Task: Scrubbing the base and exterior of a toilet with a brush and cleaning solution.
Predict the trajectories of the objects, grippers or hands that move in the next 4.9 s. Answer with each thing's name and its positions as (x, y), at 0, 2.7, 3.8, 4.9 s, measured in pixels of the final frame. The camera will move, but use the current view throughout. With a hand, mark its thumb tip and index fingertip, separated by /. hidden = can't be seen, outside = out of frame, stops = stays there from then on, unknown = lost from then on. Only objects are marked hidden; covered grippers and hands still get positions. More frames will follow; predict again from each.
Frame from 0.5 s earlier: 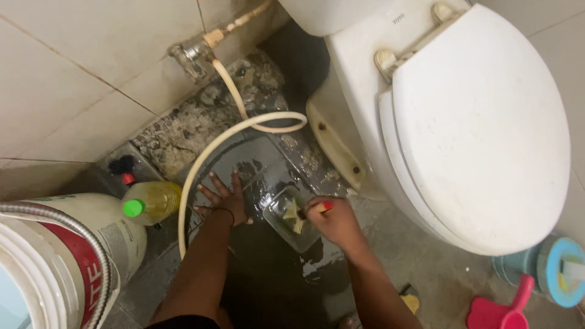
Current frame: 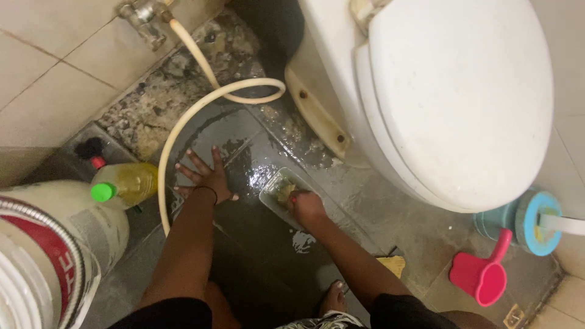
paintbrush with red-tipped wooden handle: (296, 198) hidden (240, 18) (203, 8)

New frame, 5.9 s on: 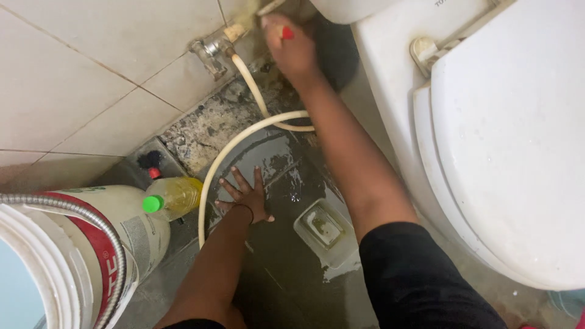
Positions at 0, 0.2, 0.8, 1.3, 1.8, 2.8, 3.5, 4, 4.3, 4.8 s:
paintbrush with red-tipped wooden handle: (265, 25) (262, 27) (242, 24) (270, 10) (271, 9) (245, 44) (347, 247) (339, 223) (362, 235) (507, 269)
clear rectangular plastic container: (324, 228) (324, 228) (324, 228) (324, 228) (324, 228) (324, 228) (324, 228) (320, 217) (350, 240) (499, 265)
left hand: (275, 217)/(257, 167) (274, 217)/(257, 167) (275, 216)/(257, 164) (274, 216)/(256, 164) (273, 216)/(257, 164) (276, 216)/(261, 167) (280, 212)/(262, 169) (292, 268)/(276, 225) (298, 286)/(283, 242) (291, 270)/(287, 229)
right hand: (263, 27)/(262, 17) (266, 23)/(264, 16) (245, 24)/(247, 23) (267, 12)/(270, 10) (269, 9)/(267, 6) (242, 39)/(256, 44) (347, 253)/(345, 240) (354, 233)/(358, 221) (385, 235)/(387, 236) (526, 287)/(528, 285)

